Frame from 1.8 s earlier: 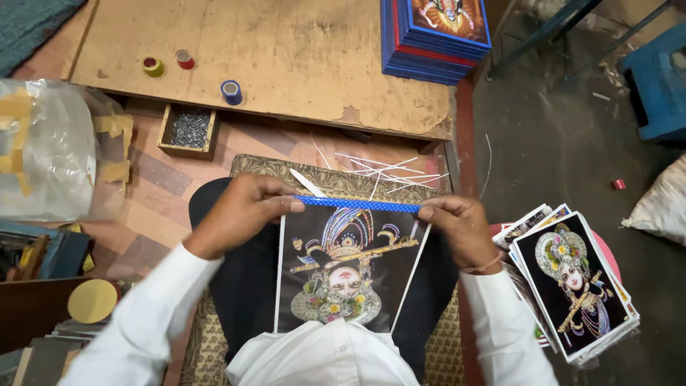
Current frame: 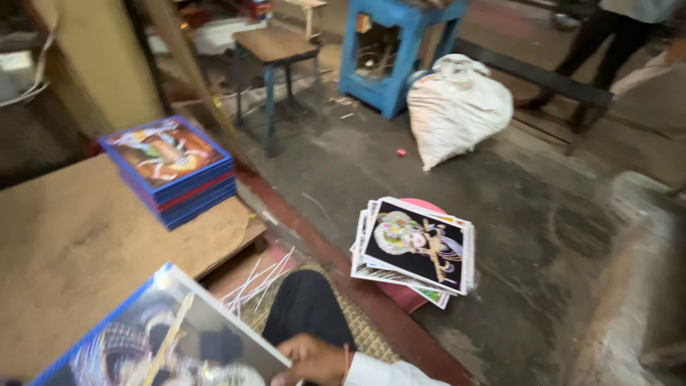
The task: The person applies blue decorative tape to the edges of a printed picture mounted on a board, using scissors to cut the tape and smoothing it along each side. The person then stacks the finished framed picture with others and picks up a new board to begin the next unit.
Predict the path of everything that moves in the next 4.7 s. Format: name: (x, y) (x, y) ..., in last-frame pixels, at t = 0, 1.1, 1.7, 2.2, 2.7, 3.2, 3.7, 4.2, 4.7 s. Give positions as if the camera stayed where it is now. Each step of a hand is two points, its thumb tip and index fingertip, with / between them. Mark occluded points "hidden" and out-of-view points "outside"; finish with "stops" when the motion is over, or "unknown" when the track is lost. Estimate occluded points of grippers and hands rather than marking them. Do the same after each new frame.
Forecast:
Krishna picture mounted on board: (150, 359) (159, 296) (130, 295) (135, 282) (132, 291) (137, 292) (141, 291) (126, 291) (133, 290)
left hand: (31, 373)/(51, 358) (169, 380)/(171, 355) outside/(175, 365) (189, 375)/(187, 358) (191, 376)/(190, 364) (197, 380)/(193, 365) (191, 385)/(183, 365) outside/(172, 373) (149, 354)/(145, 339)
right hand: (278, 383)/(267, 372) (269, 297)/(251, 274) (251, 329)/(244, 331) (210, 385)/(204, 376) outside/(207, 378) (212, 385)/(203, 377) (227, 367)/(221, 358) (261, 319)/(258, 289) (232, 277)/(226, 277)

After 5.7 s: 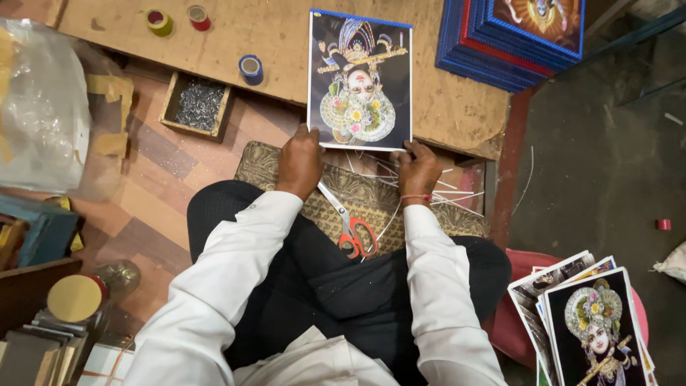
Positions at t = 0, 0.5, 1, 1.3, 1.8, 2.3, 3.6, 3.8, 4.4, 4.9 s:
roll of blue dotted tape: (251, 70) (251, 70) (251, 70) (251, 70) (251, 70) (251, 67) (374, 205) (358, 198) (292, 161) (284, 153)
left hand: (319, 147)/(317, 139) (320, 141)/(319, 127) (318, 139)/(316, 139) (315, 137)/(315, 139) (313, 136)/(314, 137) (279, 97)/(262, 73) (371, 210)/(368, 195) (365, 207)/(356, 196) (313, 172)/(291, 173) (304, 170)/(277, 173)
right hand: (401, 152)/(408, 143) (400, 146)/(410, 137) (391, 147)/(406, 140) (398, 145)/(407, 140) (403, 133)/(411, 134) (412, 147)/(419, 141) (389, 194)/(392, 186) (374, 193)/(377, 186) (407, 165)/(408, 168) (414, 172)/(415, 176)

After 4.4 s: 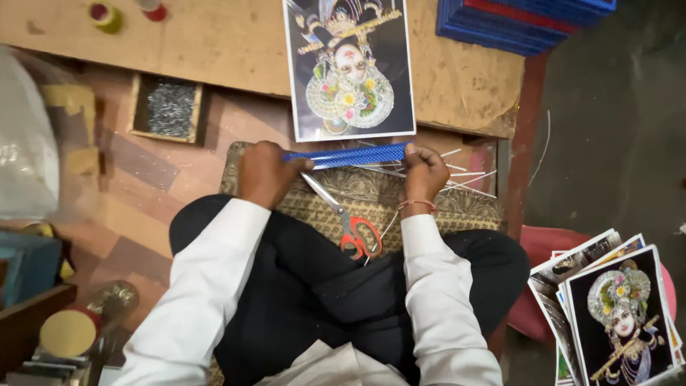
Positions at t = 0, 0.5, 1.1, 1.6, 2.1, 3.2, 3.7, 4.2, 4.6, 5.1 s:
left hand: (308, 165)/(286, 167) (298, 164)/(270, 170) (292, 154)/(285, 150) (293, 154)/(286, 148) (302, 151)/(292, 149) (302, 149)/(297, 151) (308, 144)/(305, 145) (316, 140)/(312, 141) (316, 134)/(311, 136) (311, 130)/(321, 111)
right hand: (410, 145)/(412, 147) (418, 152)/(419, 156) (417, 145)/(420, 149) (418, 145)/(421, 151) (425, 142)/(429, 148) (422, 141)/(428, 143) (430, 133)/(434, 123) (371, 162)/(366, 131) (410, 138)/(418, 115) (397, 165)/(404, 149)

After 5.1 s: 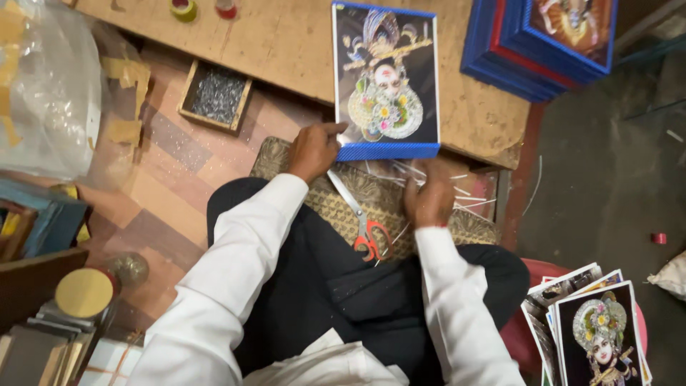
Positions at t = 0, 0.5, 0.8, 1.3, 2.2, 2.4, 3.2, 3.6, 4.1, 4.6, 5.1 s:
Krishna picture mounted on board: (386, 77) (386, 77) (386, 77) (386, 77) (386, 77) (386, 77) (418, 101) (463, 109) (393, 311) (391, 326) (396, 342)
orange-handled scissors: (362, 219) (365, 219) (344, 229) (341, 202) (364, 216) (360, 217) stops
left hand: (334, 139)/(344, 123) (335, 141)/(343, 124) (336, 139)/(343, 123) (336, 141)/(343, 124) (317, 119)/(319, 91) (282, 66)/(282, 19) (382, 132)/(381, 138) (444, 121)/(429, 73) (347, 223)/(355, 212) (351, 237)/(350, 242) (359, 249)/(360, 257)
right hand: (406, 183)/(414, 169) (367, 237)/(371, 228) (360, 240)/(337, 238) (345, 216)/(334, 209) (363, 242)/(369, 218) (352, 249)/(356, 226) (374, 160)/(376, 154) (499, 166)/(502, 154) (476, 256)/(469, 232) (499, 254)/(492, 252) (498, 274)/(498, 254)

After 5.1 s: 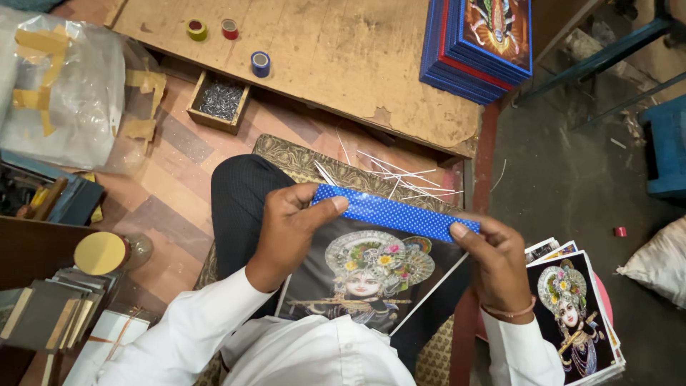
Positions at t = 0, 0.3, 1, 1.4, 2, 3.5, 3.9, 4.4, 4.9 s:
Krishna picture mounted on board: (373, 272) (369, 265) (364, 267) (373, 248) (374, 209) (327, 205) (329, 204) (342, 203) (330, 208)
left hand: (340, 202)/(341, 211) (341, 197)/(346, 201) (335, 203)/(339, 211) (319, 204)/(324, 209) (295, 186)/(299, 188) (283, 167)/(280, 170) (289, 164)/(286, 168) (296, 164)/(291, 165) (305, 163)/(302, 169)
right hand: (460, 229)/(459, 213) (398, 230)/(397, 214) (432, 236)/(434, 225) (474, 154)/(476, 150) (412, 141)/(419, 144) (391, 163)/(399, 145) (388, 165)/(396, 147) (402, 143)/(410, 130) (384, 164)/(392, 147)

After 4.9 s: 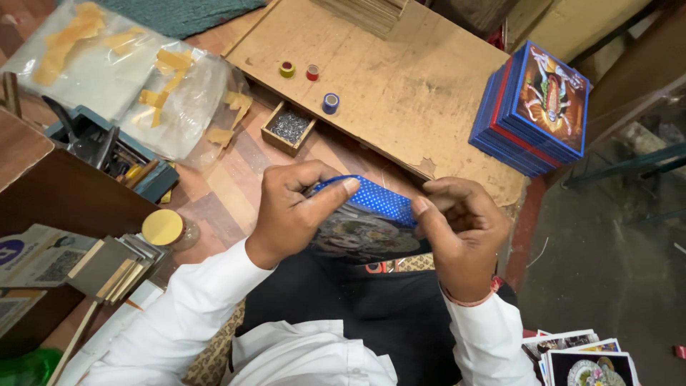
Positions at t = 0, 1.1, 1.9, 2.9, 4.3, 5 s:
Krishna picture mounted on board: (364, 223) (365, 222) (425, 172) (415, 172) (401, 180) (397, 181)
left hand: (351, 184)/(347, 190) (350, 186)/(347, 190) (411, 108)/(409, 115) (390, 139)/(387, 141) (431, 173)/(426, 162) (427, 171)/(426, 159)
right hand: (420, 202)/(430, 188) (441, 177)/(455, 166) (528, 184)/(494, 181) (464, 185)/(464, 188) (445, 182)/(445, 187) (439, 191)/(439, 175)

